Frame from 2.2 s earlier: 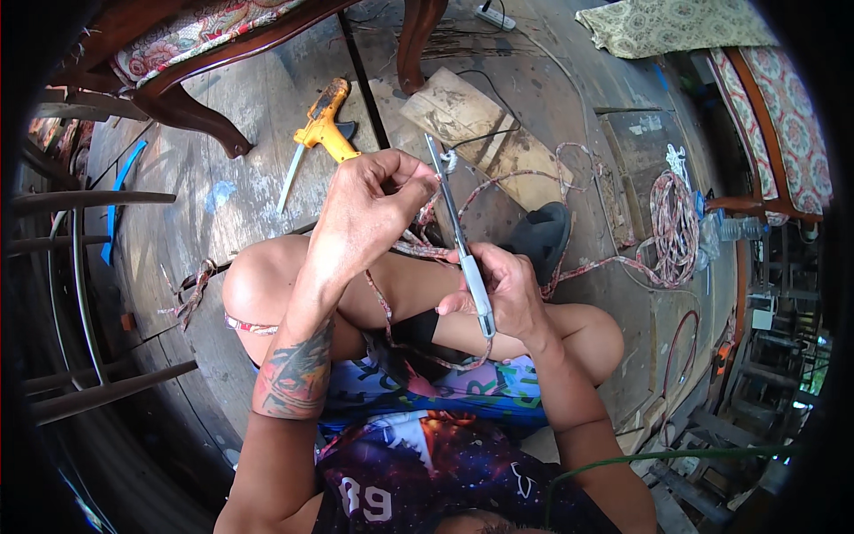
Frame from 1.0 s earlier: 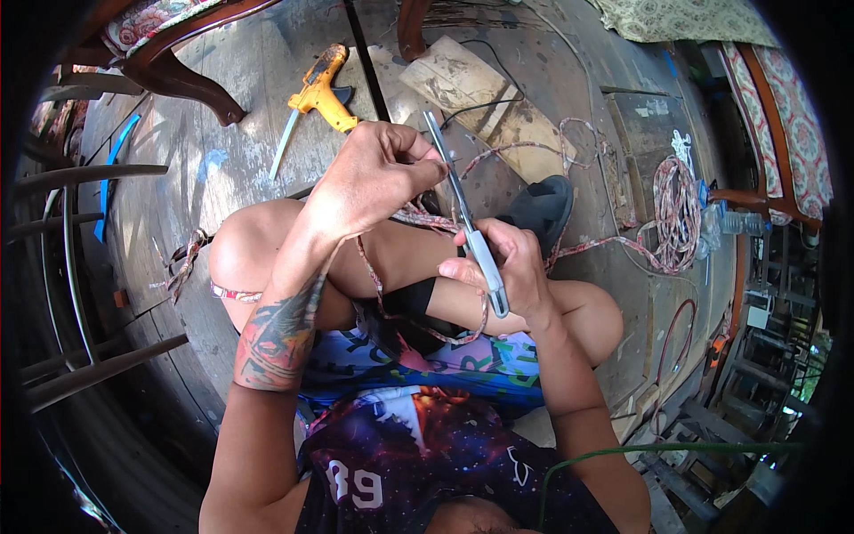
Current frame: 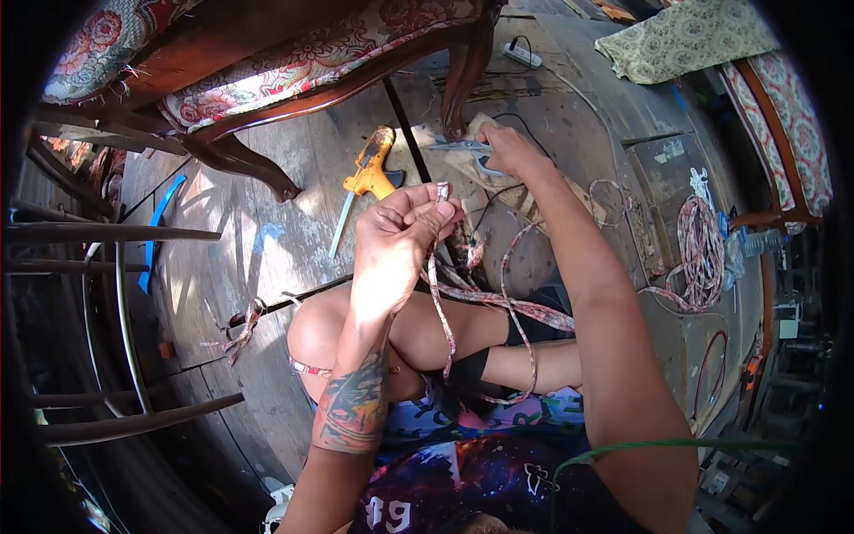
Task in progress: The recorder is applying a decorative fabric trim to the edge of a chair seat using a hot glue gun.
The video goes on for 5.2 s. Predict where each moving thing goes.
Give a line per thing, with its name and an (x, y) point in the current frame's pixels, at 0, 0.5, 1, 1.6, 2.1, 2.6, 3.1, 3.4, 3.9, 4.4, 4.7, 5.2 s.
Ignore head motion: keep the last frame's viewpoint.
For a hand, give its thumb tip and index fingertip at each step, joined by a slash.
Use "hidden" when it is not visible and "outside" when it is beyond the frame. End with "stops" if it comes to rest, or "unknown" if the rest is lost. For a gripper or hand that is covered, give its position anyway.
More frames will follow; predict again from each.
large metal scissors: (472, 151) (471, 169) stops
floral fabric trim cord: (438, 300) (437, 289) (463, 264) (481, 276) (504, 256) (446, 203) (428, 204) (426, 204) (424, 204) (429, 193) (432, 188) (435, 186)
left hand: (446, 204)/(445, 190) (430, 191)/(431, 183) (387, 178)/(380, 173) (386, 170)/(379, 164) (382, 83)/(382, 76) outside (283, 23)/(268, 15) (297, 27)/(290, 18) (270, 32)/(268, 23) (269, 35)/(266, 28) unknown
right hand: (485, 169)/(485, 138) (500, 156)/(494, 153) (436, 185)/(405, 192) (417, 179)/(410, 171) (441, 87)/(434, 72) outside outside unknown

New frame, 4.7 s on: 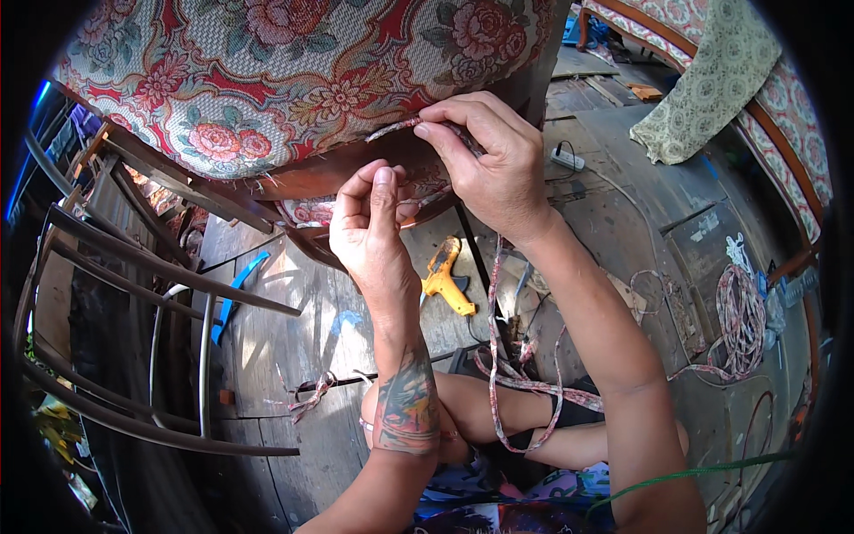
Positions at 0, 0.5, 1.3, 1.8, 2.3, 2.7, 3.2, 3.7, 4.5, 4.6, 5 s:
floral fabric trim cord: (492, 296) (494, 295) (490, 298) (480, 301) (479, 303) (476, 305) (477, 308) (476, 308) (477, 308) stops
right hand: (430, 125)/(433, 115) (431, 128)/(434, 118) (429, 132)/(429, 124) (426, 125)/(428, 117) (427, 124)/(430, 116) (429, 123)/(428, 114) (422, 120)/(427, 117) (424, 120)/(430, 115) (418, 120)/(430, 118) (419, 119)/(430, 114) (412, 120)/(432, 119)

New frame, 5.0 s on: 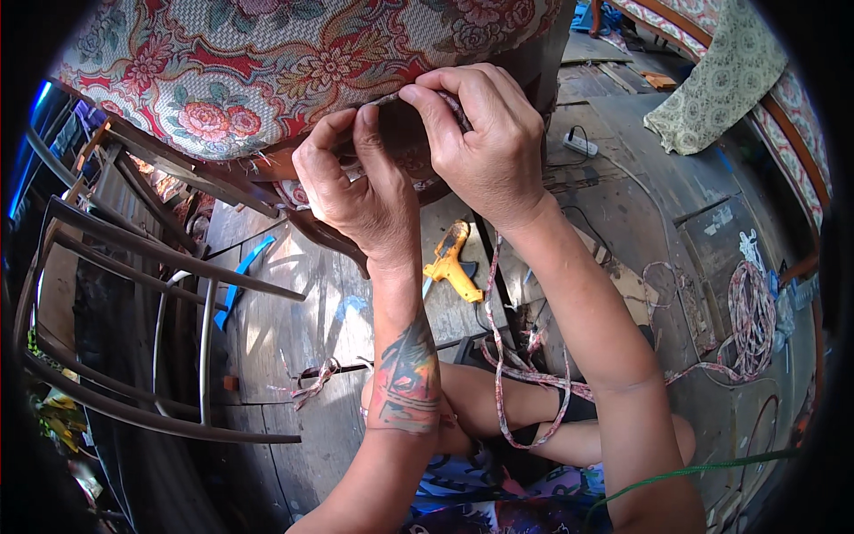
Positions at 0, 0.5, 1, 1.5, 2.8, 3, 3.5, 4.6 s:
floral fabric trim cord: (488, 300) (505, 306) (517, 298) (510, 303) (474, 303) (475, 303) (462, 302) (470, 338)
left hand: (368, 113)/(348, 115) (358, 113)/(349, 125) (349, 122)/(352, 123) (353, 124)/(358, 124) (447, 164)/(449, 147) (467, 170)/(468, 158) (480, 186)/(478, 169) (481, 175)/(480, 163)
right hand: (414, 93)/(435, 91) (410, 92)/(437, 89) (419, 115)/(431, 108) (421, 109)/(421, 96) (474, 170)/(470, 161) (486, 185)/(482, 174) (505, 192)/(481, 189) (497, 196)/(506, 189)

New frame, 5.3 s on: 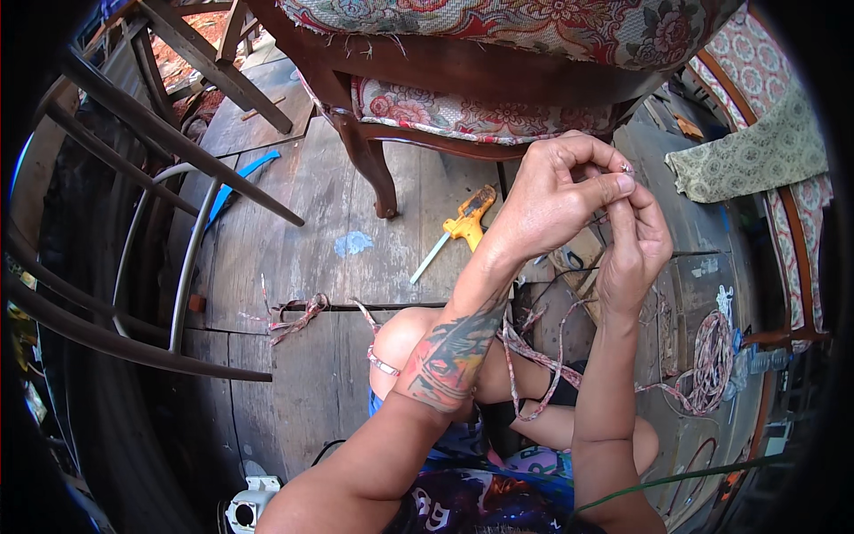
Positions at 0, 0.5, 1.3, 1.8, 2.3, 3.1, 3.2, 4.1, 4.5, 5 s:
floral fabric trim cord: (507, 334) (513, 299) (543, 281) (539, 269) (542, 267) (566, 264) (564, 264) (567, 258) (564, 272) (529, 237)
left hand: (624, 184)/(620, 175) (601, 158)/(601, 152) (553, 127)/(548, 110) (540, 123)/(537, 109) (507, 94)/(508, 82) (521, 69)/(512, 61) (520, 66)/(515, 64) (533, 60)/(535, 64) (539, 66)/(542, 68) (472, 100)/(477, 95)
right hand: (617, 192)/(612, 172) (597, 171)/(593, 156) (570, 132)/(573, 126) (560, 130)/(560, 122) (545, 123)/(543, 113) (574, 79)/(579, 77) (576, 80)/(580, 78) (587, 74)/(593, 78) (586, 74)/(591, 79) (491, 197)/(496, 191)

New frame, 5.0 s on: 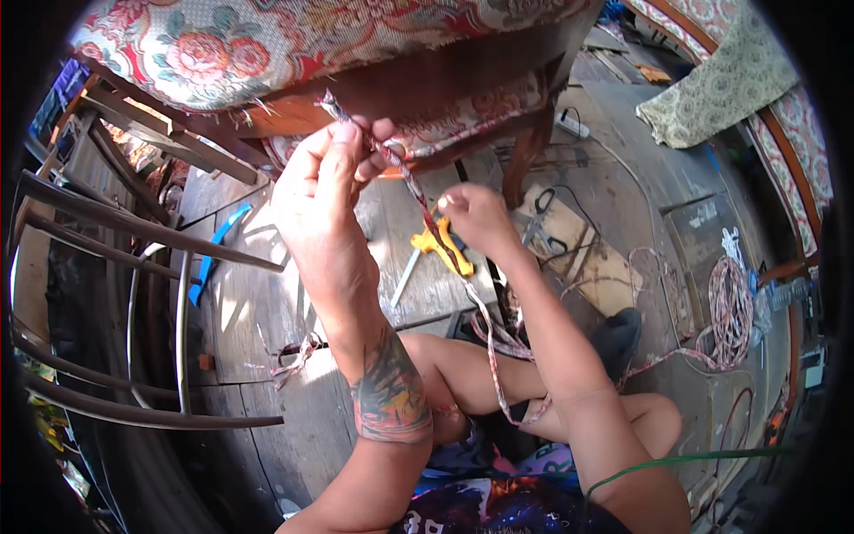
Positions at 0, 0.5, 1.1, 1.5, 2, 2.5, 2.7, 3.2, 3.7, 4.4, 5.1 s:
floral fabric trim cord: (448, 251) (396, 286) (357, 424) (460, 422) (449, 405) (449, 406) (451, 403) stops
yellow hot glue gun: (439, 243) (441, 220) (541, 222) (604, 248) (503, 176) (500, 166) (498, 165) (494, 160) (499, 169) (495, 167) (491, 160)
left hand: (343, 132)/(358, 121) (186, 216)/(222, 174) (119, 315)/(130, 300) (399, 145)/(418, 153) (427, 141)/(456, 159) (439, 140)/(455, 164) (438, 141)/(454, 161) (443, 137)/(454, 145) (451, 145)/(454, 156) (447, 145)/(449, 156) (441, 141)/(451, 141)
right hand: (443, 204)/(449, 195) (448, 247)/(455, 222) (535, 277)/(534, 241) (556, 300)/(564, 264) (469, 231)/(471, 209) (459, 226)/(470, 196) (454, 220)/(470, 192) (452, 212)/(467, 186) (460, 218)/(470, 190) (453, 221)/(473, 182) (448, 209)/(467, 175)

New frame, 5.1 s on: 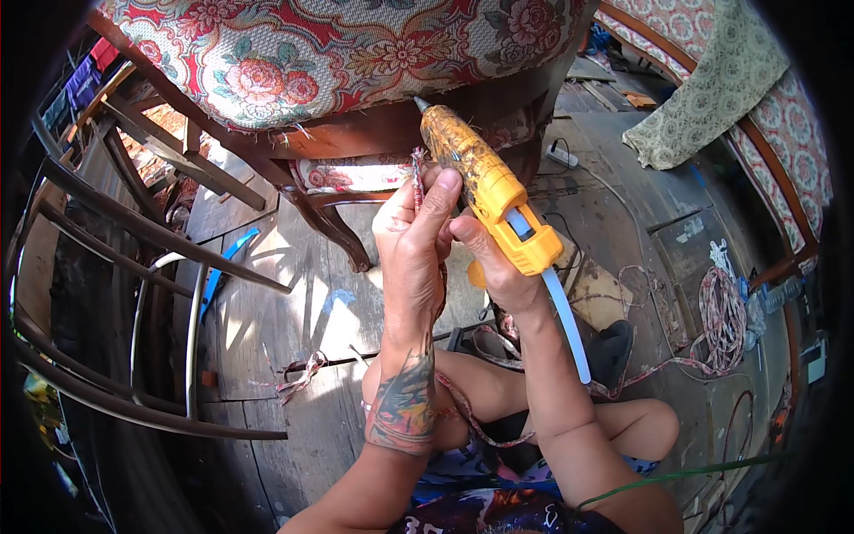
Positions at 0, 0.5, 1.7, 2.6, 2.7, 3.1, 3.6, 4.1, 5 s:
floral fabric trim cord: (451, 392) (450, 394) (452, 393) (453, 391) (453, 391) (455, 391) (456, 390) (454, 391) (391, 343)
yellow hot glue gun: (484, 187) (485, 184) (487, 182) (496, 182) (499, 182) (504, 179) (506, 180) (504, 179) (476, 274)
left hand: (444, 171)/(452, 171) (448, 172)/(453, 172) (452, 173)/(460, 177) (462, 175)/(469, 171) (464, 173)/(474, 167) (468, 175)/(476, 167) (470, 175)/(477, 166) (466, 175)/(476, 169) (284, 188)/(345, 157)
right hand: (449, 229)/(465, 201) (451, 226)/(462, 211) (454, 222)/(457, 212) (462, 222)/(462, 211) (462, 220)/(464, 212) (471, 215)/(469, 205) (473, 218)/(471, 204) (469, 215)/(469, 204) (468, 292)/(485, 247)

